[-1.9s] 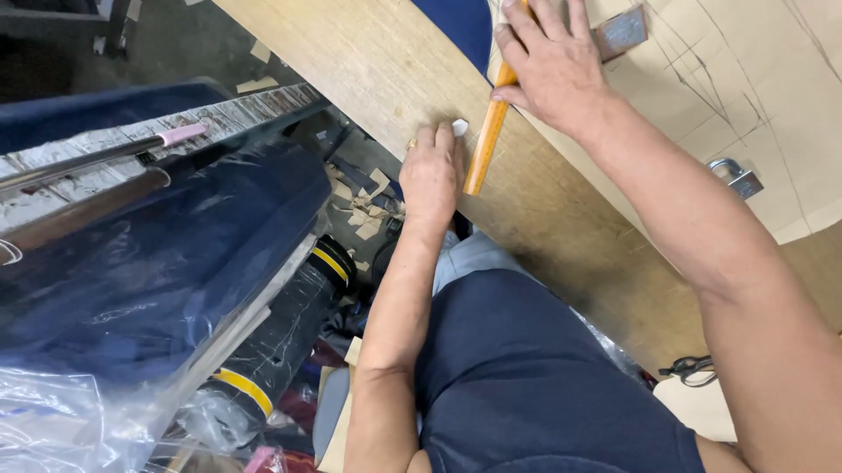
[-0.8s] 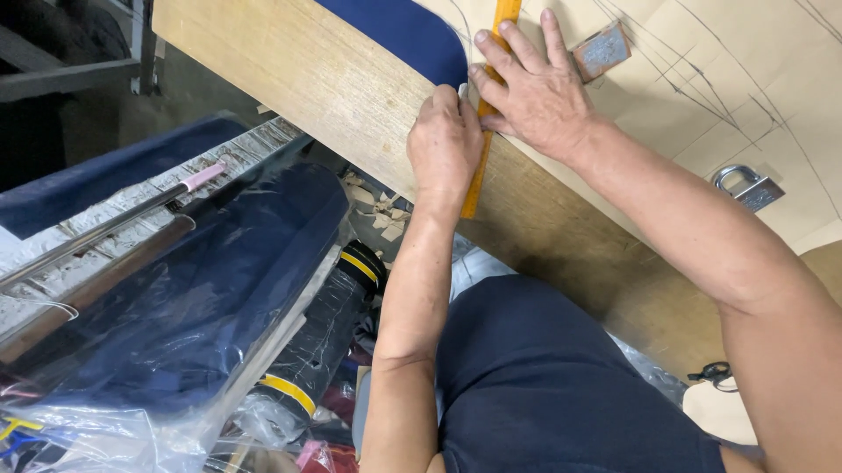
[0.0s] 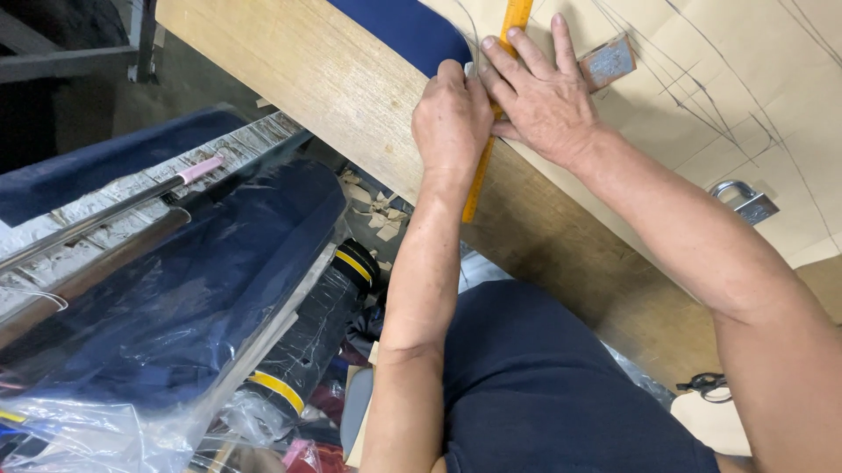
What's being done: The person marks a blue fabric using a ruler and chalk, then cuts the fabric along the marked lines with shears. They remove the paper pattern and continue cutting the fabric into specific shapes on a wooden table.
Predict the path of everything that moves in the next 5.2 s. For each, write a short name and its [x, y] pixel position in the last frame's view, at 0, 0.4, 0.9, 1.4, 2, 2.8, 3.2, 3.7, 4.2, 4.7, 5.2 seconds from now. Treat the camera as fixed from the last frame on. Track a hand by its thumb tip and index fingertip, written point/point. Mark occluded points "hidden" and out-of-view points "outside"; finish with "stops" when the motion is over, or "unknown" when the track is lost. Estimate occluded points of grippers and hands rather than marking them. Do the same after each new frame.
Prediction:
orange ruler: [496, 105] [498, 98] [503, 84] [500, 98] [493, 123] [486, 111] stops
white tailor's chalk: [468, 70] [465, 56] [458, 44] [416, 166] [441, 196] [540, 290] [661, 366] [744, 427] [765, 416] [704, 388] [659, 400]
black-handled metal shears: [712, 385] [712, 385] [712, 385] [712, 385] [712, 385] [712, 385] [712, 385] [814, 372] [788, 360] [723, 391] [646, 422]
left hand: [470, 74]/[463, 93] [464, 64]/[463, 78] [457, 51]/[461, 68] [418, 175]/[417, 180] [441, 207]/[432, 185] [524, 283]/[527, 280] [701, 358]/[705, 338] [766, 398]/[789, 390] [746, 366]/[787, 349] [728, 406]/[700, 376] [671, 422]/[639, 417]
right hand: [486, 131]/[482, 61] [477, 132]/[478, 62] [471, 132]/[479, 69] [484, 142]/[486, 70] [479, 142]/[483, 82] [541, 292]/[540, 281] [656, 362]/[660, 357] [742, 427]/[746, 423] [763, 423]/[765, 412] [705, 396]/[700, 384] [656, 404]/[655, 395]

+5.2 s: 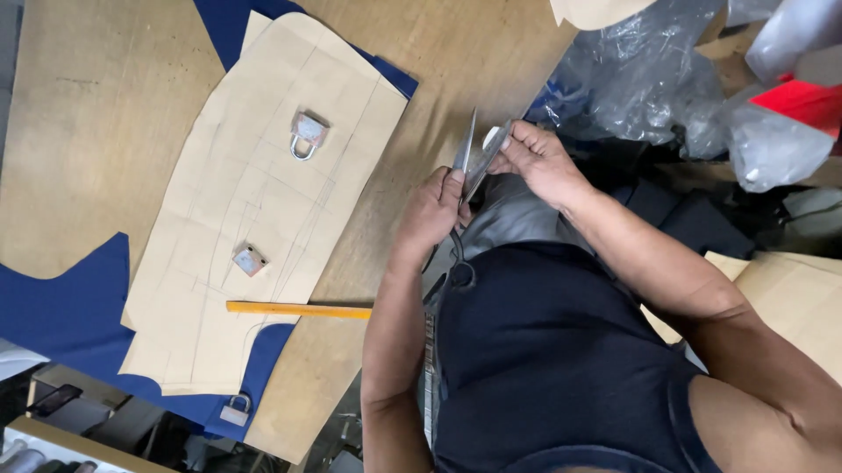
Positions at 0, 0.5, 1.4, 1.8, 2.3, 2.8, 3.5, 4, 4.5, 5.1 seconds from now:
white tailor's chalk: [495, 137] [496, 170] [529, 210] [523, 185] [508, 173] [505, 182] [515, 185] [531, 177] [559, 154] [570, 156]
black-handled metal shears: [462, 197] [468, 224] [480, 239] [464, 234] [473, 237] [477, 243] [484, 237] [495, 223] [482, 171] [463, 29]
left hand: [459, 171]/[465, 200] [467, 200]/[470, 241] [481, 215]/[481, 255] [456, 211]/[461, 230] [471, 214]/[475, 248] [476, 216]/[490, 242] [482, 209]/[493, 240] [492, 197]/[500, 231] [479, 136]/[491, 175] [436, 15]/[436, 29]
right hand: [500, 139]/[489, 143] [504, 169]/[497, 178] [534, 210]/[527, 218] [527, 182]/[515, 169] [519, 172]/[507, 175] [513, 180]/[504, 187] [520, 185]/[513, 191] [534, 176]/[529, 184] [567, 152]/[558, 161] [575, 152]/[569, 159]

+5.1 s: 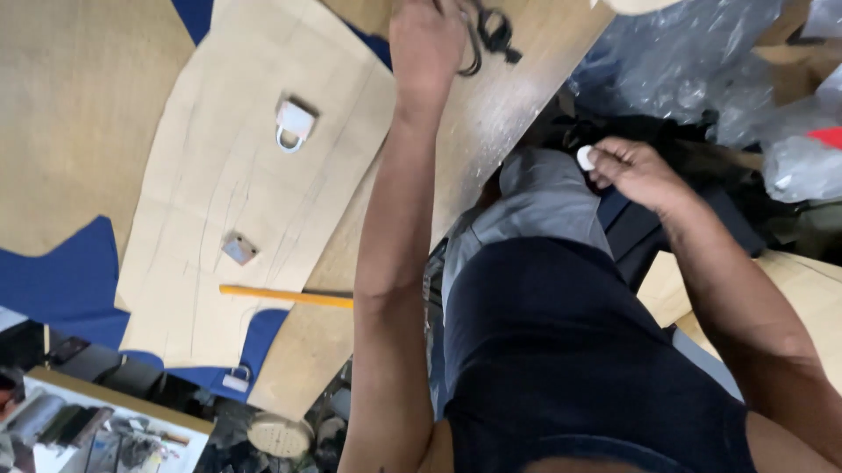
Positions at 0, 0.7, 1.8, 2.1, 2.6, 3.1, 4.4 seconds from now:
orange ruler: [292, 296] [292, 296] [292, 296] [298, 300] [278, 296] [275, 293] [279, 288]
white tailor's chalk: [585, 158] [597, 213] [349, 336] [339, 336] [323, 340] [261, 350] [248, 339]
black-handled metal shears: [474, 11] [442, 55] stops
left hand: outside/[441, 8] [579, 198]/[580, 159] [351, 338]/[349, 330] [340, 343]/[338, 328] [325, 344]/[325, 334] [261, 356]/[265, 347] [249, 339]/[256, 342]
right hand: [591, 155]/[584, 161] [601, 212]/[598, 218] [318, 302]/[296, 297] [302, 325]/[258, 313] [293, 314]/[246, 318] [285, 306]/[250, 320] [290, 298]/[254, 315]

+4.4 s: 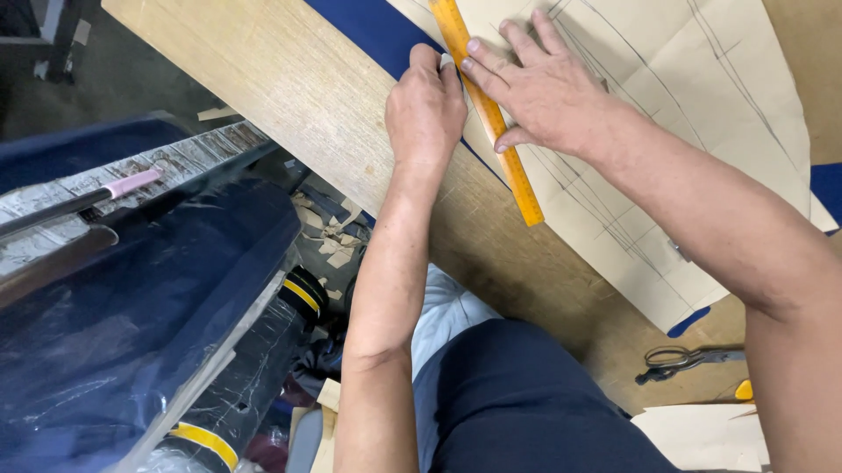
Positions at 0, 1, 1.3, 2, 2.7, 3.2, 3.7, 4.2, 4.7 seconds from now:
orange ruler: [487, 108] [483, 121] [481, 125] [475, 132] [479, 140] [476, 138] [478, 137] [507, 219] [586, 181]
white tailor's chalk: [446, 62] [461, 81] [465, 93] [470, 105] [474, 120] [477, 121] [445, 237] [485, 301] [567, 273]
left hand: [447, 66]/[436, 77] [457, 86]/[448, 91] [460, 98]/[452, 108] [467, 104]/[456, 116] [471, 121]/[461, 131] [474, 127]/[462, 140] [444, 240]/[435, 243] [483, 304]/[478, 303] [566, 273]/[562, 271]
right hand: [495, 153]/[464, 61] [483, 164]/[470, 64] [479, 165]/[473, 67] [468, 168]/[480, 69] [472, 173]/[487, 66] [460, 164]/[500, 69] [463, 173]/[504, 66] [487, 253]/[506, 200] [645, 294]/[660, 271]

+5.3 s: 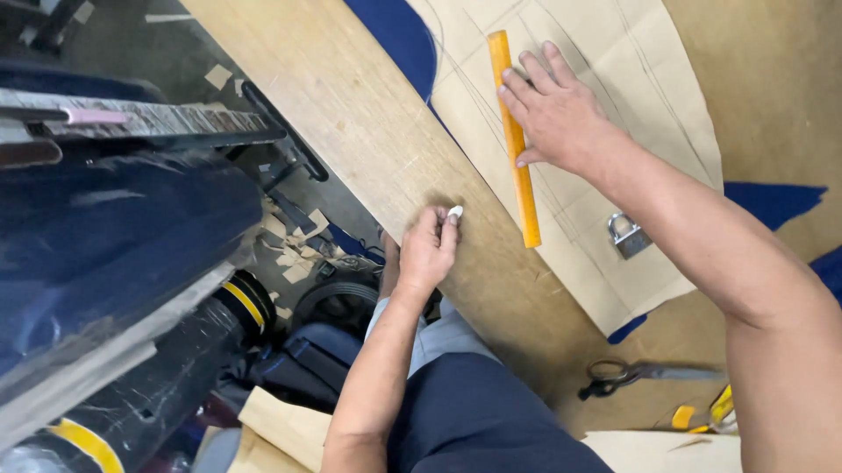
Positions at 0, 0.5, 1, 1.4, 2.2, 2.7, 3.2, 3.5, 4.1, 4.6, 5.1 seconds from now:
orange ruler: [514, 139] [495, 105] stops
white tailor's chalk: [455, 213] [457, 210] [458, 210] [459, 206] [463, 136] [461, 133] [471, 111] [478, 112] [455, 68] [407, 3] [463, 105]
large tan paper pattern with pencil lines: [585, 125] [585, 125] [585, 125] [585, 125] [585, 125] [579, 114] [581, 114] [580, 114] [579, 108] [577, 111] [582, 117]
left hand: [452, 218]/[448, 221] [455, 216]/[449, 218] [455, 215]/[450, 218] [455, 212]/[450, 217] [461, 141]/[462, 147] [459, 138]/[460, 146] [471, 113]/[478, 124] [482, 115]/[482, 133] [457, 68]/[455, 91] [408, 10]/[410, 27] [459, 108]/[465, 119]
right hand: [518, 166]/[501, 86] [507, 137]/[464, 58] stops

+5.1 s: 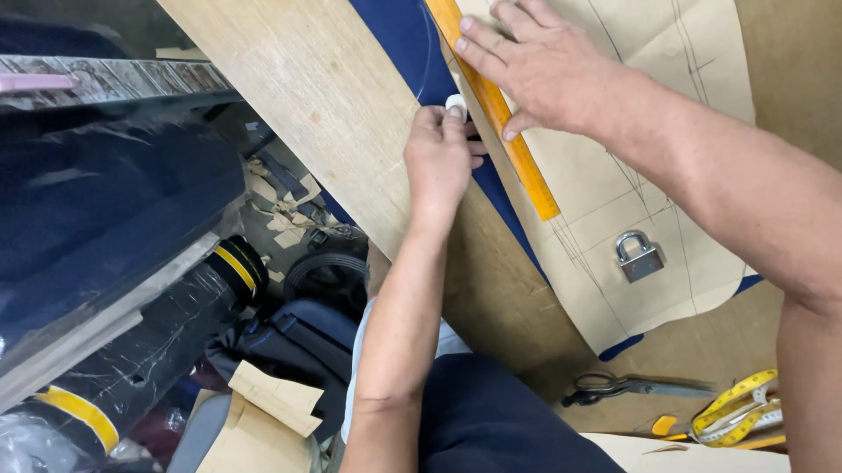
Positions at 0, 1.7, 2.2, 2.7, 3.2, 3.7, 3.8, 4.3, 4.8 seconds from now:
orange ruler: [493, 102] [516, 140] [529, 163] [542, 184] [553, 204] stops
white tailor's chalk: [455, 105] [492, 153] [515, 174] [508, 201] hidden hidden hidden hidden hidden
large tan paper pattern with pencil lines: [599, 125] [613, 163] [614, 167] [619, 166] [614, 174] [616, 183] [615, 184] [617, 188] [618, 176]
left hand: [451, 109]/[458, 121] [492, 156]/[502, 170] [511, 176]/[517, 197] [511, 209]/[516, 217] [513, 212]/[519, 220] [517, 212]/[524, 220] [519, 214]/[525, 223] stops
right hand: [506, 141]/[457, 43] [533, 154]/[470, 78] unknown

